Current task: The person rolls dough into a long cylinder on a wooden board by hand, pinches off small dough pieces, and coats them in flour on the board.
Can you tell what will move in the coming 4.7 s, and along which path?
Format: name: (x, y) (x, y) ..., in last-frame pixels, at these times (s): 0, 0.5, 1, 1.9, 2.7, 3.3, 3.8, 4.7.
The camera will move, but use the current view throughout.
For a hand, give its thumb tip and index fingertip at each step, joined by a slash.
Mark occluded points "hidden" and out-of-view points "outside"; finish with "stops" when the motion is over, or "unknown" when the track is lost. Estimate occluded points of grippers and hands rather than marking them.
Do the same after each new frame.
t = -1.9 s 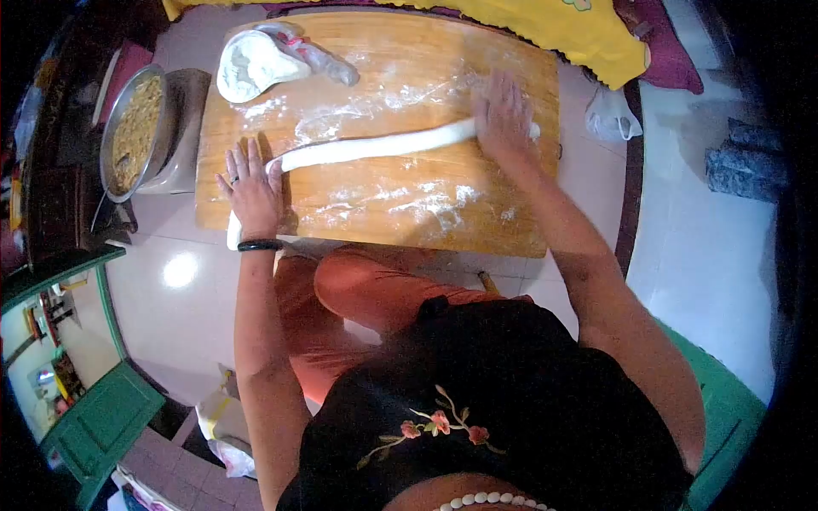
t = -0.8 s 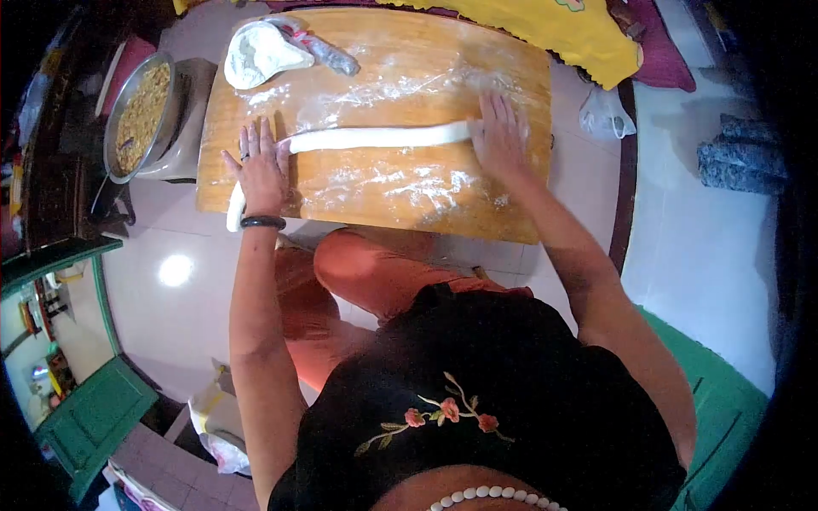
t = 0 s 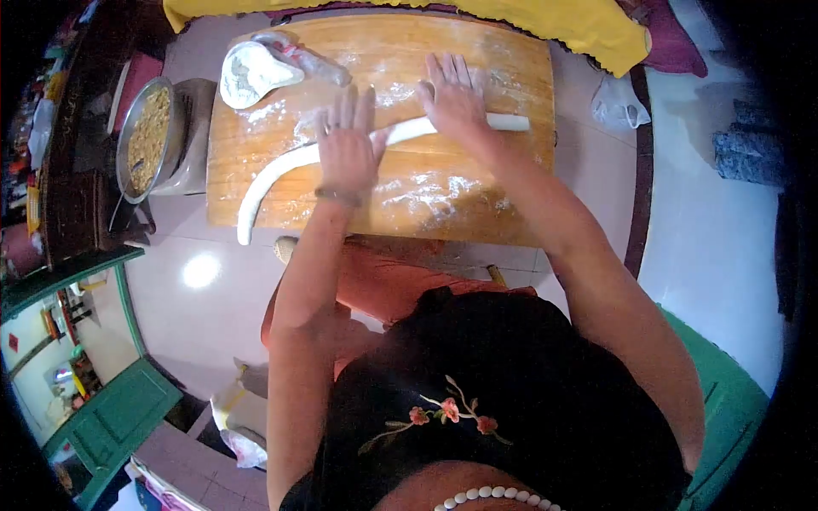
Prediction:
long white dough rope: (381, 138) (362, 150) (316, 115) (320, 111) (330, 129) (314, 152) (292, 155) (306, 147)
rolling pin wrapped in plastic: (307, 59) (307, 59) (307, 59) (307, 59) (307, 59) (307, 59) (333, 35) (202, 140)
left hand: (392, 125)/(368, 87) (333, 163)/(331, 139) (268, 179)/(239, 170) (309, 175)/(303, 140) (293, 185)/(291, 155) (378, 160)/(368, 135) stops
right hand: (422, 86)/(436, 56) (478, 145)/(473, 119) (441, 111)/(435, 86) (443, 108)/(435, 81) (461, 105)/(452, 83) (378, 99)/(381, 64) (333, 59)/(343, 57) (205, 182)/(209, 172)

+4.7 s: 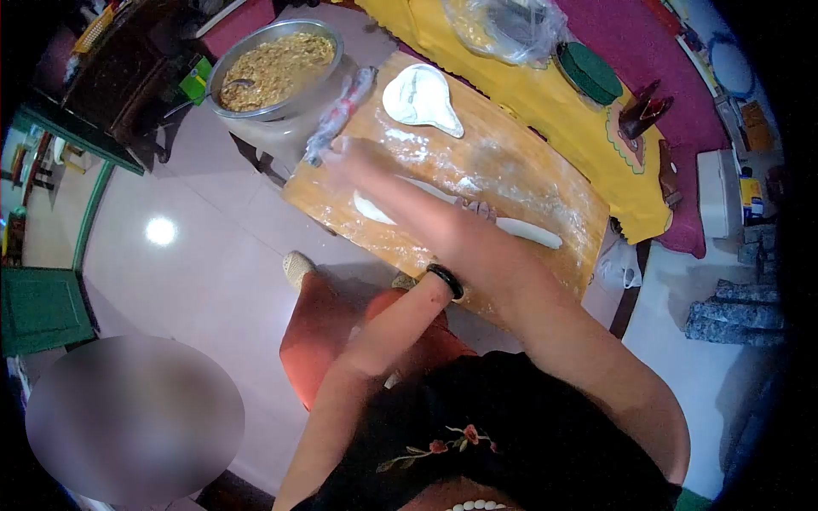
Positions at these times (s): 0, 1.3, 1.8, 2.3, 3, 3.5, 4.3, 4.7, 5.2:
long white dough rope: (432, 193) (447, 203) (470, 215) (465, 215) (457, 214) (455, 194) (452, 229) (449, 228) (451, 210)
left hand: (490, 236)/(490, 214) (499, 236)/(503, 213) (521, 247)/(526, 223) (530, 233)/(524, 203) (507, 251)/(510, 216) (493, 209)/(485, 174) (519, 250)/(516, 216) (507, 267)/(506, 228) (522, 248)/(530, 218)
right hand: (327, 155)/(333, 150) (568, 185)/(559, 179) (568, 260)/(561, 248) (517, 226)/(529, 200) (522, 261)/(536, 230) (533, 231)/(546, 208) (509, 241)/(522, 215) (525, 271)/(534, 242) (549, 249)/(557, 227)

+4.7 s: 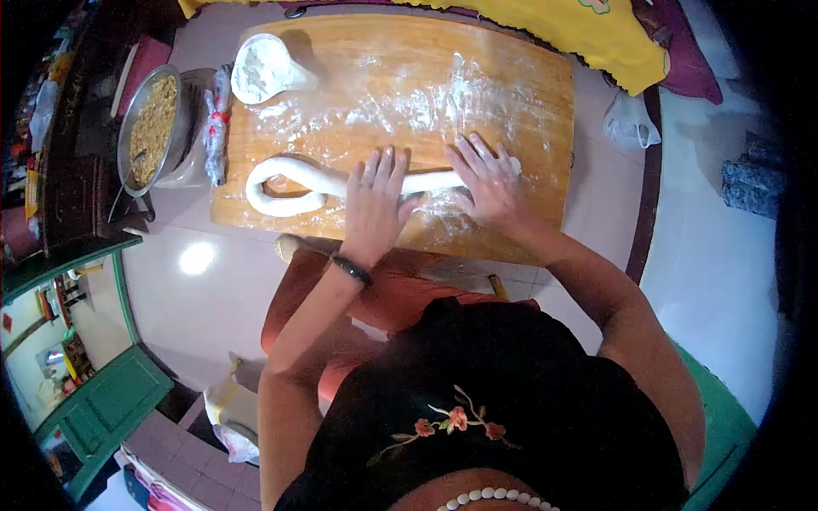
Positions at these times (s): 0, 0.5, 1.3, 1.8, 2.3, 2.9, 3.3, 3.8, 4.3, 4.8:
long white dough rope: (335, 185) (333, 163) (314, 207) (301, 195) (307, 191) (318, 192) (314, 192) (306, 185) (292, 183) (288, 181)
left hand: (422, 195)/(405, 151) (441, 163)/(434, 124) (389, 161)/(431, 172) (383, 170)/(408, 183) (392, 153)/(423, 161) (413, 148)/(448, 155) (416, 167)/(439, 164) (414, 171)/(431, 173) (411, 172)/(431, 183) (407, 175)/(427, 188)
right hand: (456, 188)/(454, 149) (484, 147)/(479, 118) (456, 163)/(445, 132) (392, 170)/(367, 96) (429, 104)/(405, 64) (416, 187)/(420, 165) (412, 177)/(415, 164) (413, 174)/(418, 165) (416, 167)/(417, 165) (403, 172)/(405, 166)

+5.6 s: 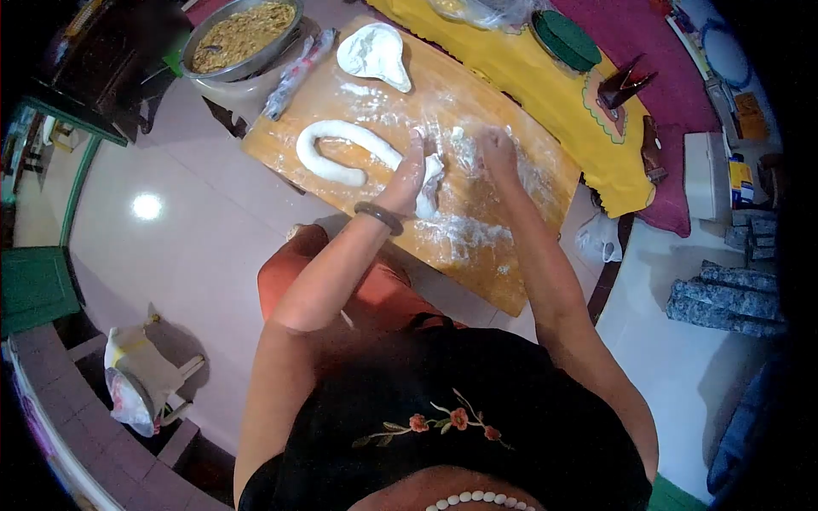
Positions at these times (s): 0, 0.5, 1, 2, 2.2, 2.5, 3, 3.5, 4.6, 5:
small dough piece: hidden hidden hidden (456, 188) (463, 188) (469, 172) (477, 148) stops
left hand: (414, 131)/(447, 159) (433, 151)/(456, 181) (450, 170)/(455, 186) (438, 154)/(461, 177) (451, 170)/(463, 188) (467, 186)/(468, 187) (431, 146)/(459, 178) (448, 170)/(458, 188) (437, 142)/(470, 176) (452, 169)/(455, 195)
right hand: (477, 134)/(482, 132) (434, 181)/(440, 172) (447, 170)/(449, 173) (441, 185)/(448, 177) (447, 180)/(453, 178) (459, 168)/(463, 172) (459, 185)/(463, 167) (448, 187)/(453, 182) (433, 199)/(438, 182) (450, 181)/(455, 178)

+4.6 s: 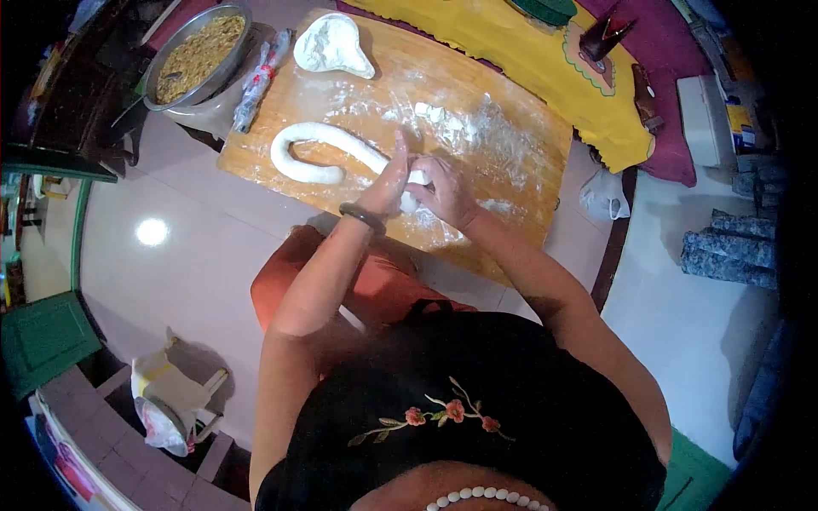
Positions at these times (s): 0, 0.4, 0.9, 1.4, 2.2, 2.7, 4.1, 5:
small dough piece: hidden (441, 170) (477, 160) (506, 153) stops
left hand: (403, 125)/(446, 155) (426, 150)/(436, 177) (421, 138)/(428, 154) (395, 127)/(435, 149) (424, 149)/(433, 178) (429, 146)/(437, 156) (410, 152)/(426, 171) (399, 133)/(422, 139)
right hand: (411, 185)/(413, 167) (425, 164)/(430, 160) (479, 131)/(484, 124) (409, 185)/(415, 161) (422, 165)/(426, 161) (473, 143)/(478, 146) (404, 172)/(414, 162) (451, 138)/(461, 118)

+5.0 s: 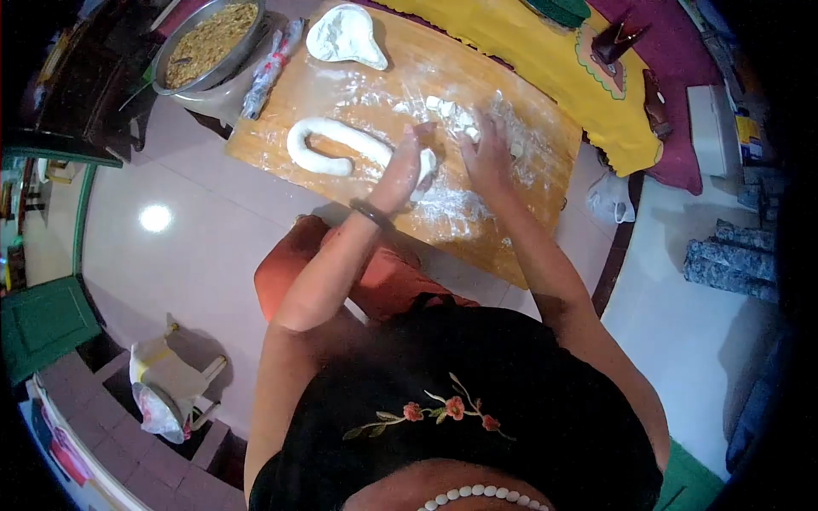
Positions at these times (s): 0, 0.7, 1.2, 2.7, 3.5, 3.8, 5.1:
small dough piece: hidden (444, 168) (442, 134) (442, 134) hidden hidden hidden
small dough piece: hidden hidden hidden hidden (414, 156) (417, 149) (431, 120)
left hand: (411, 124)/(433, 132) (430, 162)/(436, 176) (400, 121)/(432, 139) (395, 135)/(394, 135) (397, 134)/(417, 154) (400, 138)/(416, 161) (395, 130)/(417, 156)
right hand: (462, 133)/(473, 113) (425, 161)/(433, 157) (459, 125)/(466, 102) (417, 99)/(427, 90) (396, 153)/(401, 145) (398, 141)/(403, 138) (403, 149)/(416, 142)

